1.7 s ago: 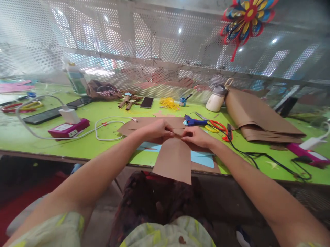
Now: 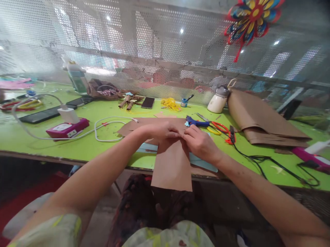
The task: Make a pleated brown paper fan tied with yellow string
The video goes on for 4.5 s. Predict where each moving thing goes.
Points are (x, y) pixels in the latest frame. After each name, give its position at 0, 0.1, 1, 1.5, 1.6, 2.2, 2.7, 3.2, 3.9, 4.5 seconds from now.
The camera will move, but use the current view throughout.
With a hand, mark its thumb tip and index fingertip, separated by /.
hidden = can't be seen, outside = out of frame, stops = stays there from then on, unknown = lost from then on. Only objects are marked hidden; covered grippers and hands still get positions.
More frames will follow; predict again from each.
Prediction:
brown paper sheet with pleats: (172, 163) (173, 163) (179, 161) (180, 160) (182, 160) (184, 163) (186, 163) (189, 159) (182, 159) (184, 156)
left hand: (181, 137)/(180, 142) (180, 138)/(179, 143) (185, 136)/(183, 139) (183, 135)/(183, 140) (184, 135)/(182, 140) (185, 137)/(181, 142) (183, 140)/(178, 144) (182, 138)/(176, 143) (185, 136)/(183, 139) (182, 133)/(173, 139)
right hand: (185, 139)/(182, 141) (184, 139)/(180, 141) (187, 133)/(190, 137) (188, 133)/(190, 137) (188, 133)/(191, 137) (186, 135)/(190, 140) (188, 136)/(191, 140) (190, 134)/(190, 137) (187, 134)/(191, 140) (190, 131)/(191, 135)

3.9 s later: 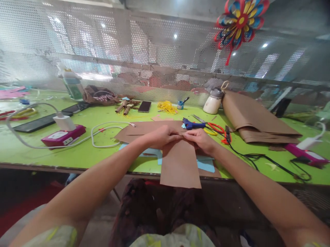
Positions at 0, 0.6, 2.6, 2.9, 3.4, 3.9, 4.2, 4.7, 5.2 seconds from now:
brown paper sheet with pleats: (180, 162) (182, 158) (168, 155) (176, 165) (174, 161) (176, 161) (176, 161) (177, 162) (176, 165)
left hand: (182, 138)/(180, 141) (178, 136)/(170, 142) (176, 126)/(178, 130) (181, 137)/(178, 140) (176, 142)/(176, 142) (174, 143)/(175, 143) (172, 143)/(174, 144) (174, 144)/(172, 146) (179, 139)/(173, 145)
right hand: (183, 136)/(187, 142) (186, 133)/(187, 137) (187, 139)/(184, 141) (184, 143)/(185, 147) (181, 143)/(180, 143) (185, 145)/(184, 146) (187, 146)/(184, 147) (186, 147)/(187, 148) (184, 144)/(182, 145)

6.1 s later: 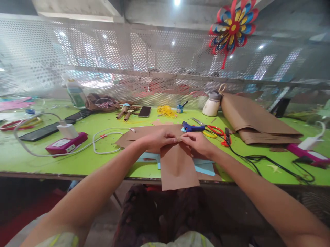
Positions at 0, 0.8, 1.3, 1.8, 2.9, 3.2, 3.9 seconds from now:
brown paper sheet with pleats: (178, 165) (182, 161) (184, 160) (186, 159) (179, 152) (181, 168) (178, 149)
left hand: (179, 141)/(177, 146) (178, 142)/(179, 143) (178, 142)/(177, 145) (178, 140)/(169, 148) (173, 131)/(167, 138) (176, 137)/(172, 144) (175, 129)/(176, 136)
right hand: (182, 139)/(180, 141) (184, 139)/(183, 139) (185, 136)/(185, 138) (186, 135)/(186, 138) (191, 130)/(185, 132) (190, 141)/(180, 129) (182, 142)/(178, 143)

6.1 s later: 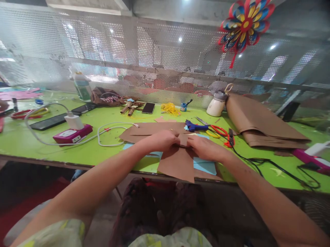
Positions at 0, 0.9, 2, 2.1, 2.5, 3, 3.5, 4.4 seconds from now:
brown paper sheet with pleats: (177, 160) (184, 159) (183, 159) (183, 158) (182, 155) (183, 156) (185, 156) (190, 153)
left hand: (175, 146)/(177, 148) (182, 139)/(179, 144) (183, 141)/(181, 145) (183, 140)/(181, 144) (181, 139)/(181, 141) (181, 139)/(176, 145) (183, 140)/(180, 145) (179, 136)/(171, 146)
right hand: (192, 149)/(189, 150) (189, 138)/(185, 141) (184, 137)/(186, 140) (185, 137)/(185, 139) (186, 136)/(184, 137) (187, 136)/(185, 136) (187, 136)/(188, 137) (190, 133)/(191, 135)

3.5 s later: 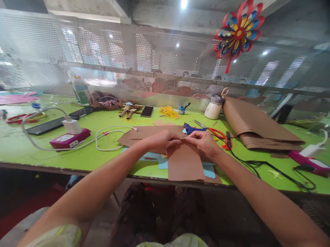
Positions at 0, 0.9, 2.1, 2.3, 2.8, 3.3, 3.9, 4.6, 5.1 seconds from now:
brown paper sheet with pleats: (185, 160) (189, 157) (183, 153) (186, 155) (178, 158) (175, 162) stops
left hand: (182, 143)/(179, 148) (178, 139)/(170, 149) (178, 135)/(171, 141) (180, 135)/(173, 142) (186, 147)/(185, 154) (180, 134)/(179, 138) (177, 148)/(176, 147) (176, 149)/(176, 149) (168, 150)/(172, 151)
right hand: (186, 139)/(186, 141) (189, 136)/(190, 138) (192, 132)/(192, 135) (198, 128)/(193, 129) (192, 149)/(189, 145) (183, 148)/(180, 148) (185, 151)/(182, 151) (187, 151)/(186, 152) (191, 154)/(187, 153)

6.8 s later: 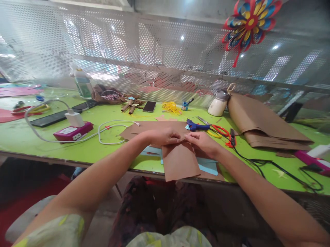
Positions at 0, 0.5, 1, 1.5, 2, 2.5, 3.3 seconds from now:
brown paper sheet with pleats: (180, 160) (184, 160) (185, 156) (185, 150) (186, 145) (187, 147) (188, 153)
left hand: (182, 143)/(180, 147) (184, 143)/(182, 147) (184, 141)/(179, 145) (182, 139)/(181, 140) (179, 135)/(177, 136) (178, 134)/(176, 137) (185, 139)/(183, 141)
right hand: (185, 138)/(186, 142) (185, 138)/(190, 143) (188, 136)/(191, 140) (191, 134)/(190, 136) (196, 131)/(194, 132) (195, 131)/(194, 133) (190, 137)/(188, 138)

